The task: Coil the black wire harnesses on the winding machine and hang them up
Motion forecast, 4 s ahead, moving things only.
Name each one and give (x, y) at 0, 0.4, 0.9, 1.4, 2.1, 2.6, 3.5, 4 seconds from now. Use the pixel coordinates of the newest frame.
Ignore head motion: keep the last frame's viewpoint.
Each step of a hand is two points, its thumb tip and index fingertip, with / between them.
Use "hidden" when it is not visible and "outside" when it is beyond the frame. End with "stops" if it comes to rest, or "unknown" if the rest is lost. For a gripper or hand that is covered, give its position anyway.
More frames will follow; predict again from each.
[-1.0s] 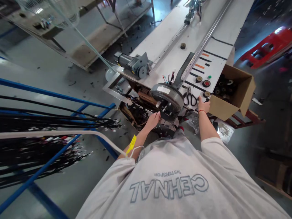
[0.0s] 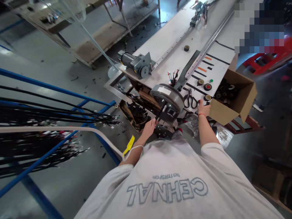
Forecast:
black wire harness: (159, 115) (155, 118) (153, 121) (159, 115) (154, 122) (153, 120) (152, 121) (156, 117)
left hand: (155, 119)/(157, 124) (151, 124)/(153, 127) (149, 128)/(151, 130) (156, 117)/(157, 122) (152, 141)/(148, 142) (149, 129)/(149, 132) (148, 133)/(147, 136) (154, 122)/(154, 125)

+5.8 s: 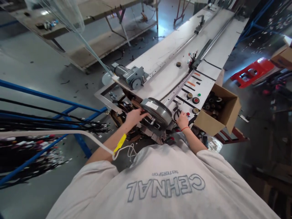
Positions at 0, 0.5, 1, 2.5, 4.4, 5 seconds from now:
black wire harness: (148, 116) (140, 115) (149, 123) (145, 125) (144, 131) (143, 131)
black scissors: (177, 113) (147, 125) (182, 121) (179, 117) stops
left hand: (150, 115)/(146, 115) (142, 112)/(138, 103) (147, 119)/(152, 117) (143, 133)/(142, 134) (143, 137)/(142, 142) (142, 137)/(141, 137)
right hand: (179, 119)/(181, 115) (146, 119)/(146, 133) (178, 123)/(181, 127) (196, 99)/(200, 95) (189, 112)/(195, 114) (189, 111)/(196, 117)

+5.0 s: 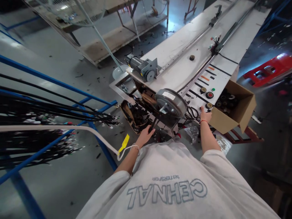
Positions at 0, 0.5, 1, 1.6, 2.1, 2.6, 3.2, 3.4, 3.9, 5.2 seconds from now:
black wire harness: (155, 123) (156, 122) (154, 126) (154, 125) (160, 116) (159, 124) (155, 123) (156, 120) (159, 117) (157, 122)
left hand: (154, 129)/(153, 129) (155, 126)/(155, 127) (146, 139)/(144, 143) (151, 132)/(151, 133) (159, 120)/(158, 125) (161, 135)/(157, 136) (151, 129)/(152, 133) (154, 124)/(154, 128) (157, 114)/(161, 120) (154, 130)/(153, 131)

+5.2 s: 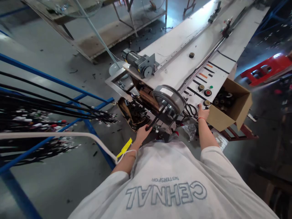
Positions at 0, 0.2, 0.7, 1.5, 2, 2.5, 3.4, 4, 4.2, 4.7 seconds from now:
black wire harness: (155, 120) (154, 119) (156, 115) (155, 119) (156, 116) (159, 113) (158, 113) (158, 112) (160, 110) (158, 102)
left hand: (152, 127)/(150, 128) (148, 128)/(148, 130) (154, 119)/(154, 121) (151, 124)/(152, 129) (155, 119)/(157, 124) (159, 116)/(160, 120) (157, 116)/(158, 117) (158, 113)/(157, 116) (158, 108)/(159, 111) (160, 106)/(157, 105)
right hand: (200, 104)/(205, 109) (200, 104)/(205, 109) (200, 104)/(205, 109) (200, 104)/(205, 109) (200, 104)/(205, 109) (200, 104)/(205, 109) (200, 104)/(205, 109) (196, 95)/(202, 94) (168, 78)/(170, 85) (188, 110)/(190, 107)

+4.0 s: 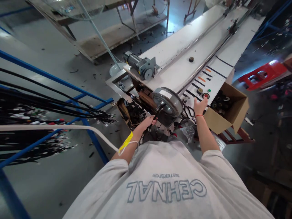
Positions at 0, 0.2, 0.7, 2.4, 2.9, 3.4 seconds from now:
black wire harness: (157, 114) (159, 111) (157, 104) (151, 117) (152, 121) (154, 120)
left hand: (157, 114)/(156, 118) (157, 110)/(158, 112) (159, 107)/(156, 107) (140, 128)/(145, 129) (142, 123)/(144, 124) (154, 125)/(153, 128)
right hand: (195, 97)/(200, 97) (168, 81)/(169, 87) (186, 112)/(188, 109) (158, 103)/(158, 103) (140, 128)/(147, 131) (153, 119)/(155, 125)

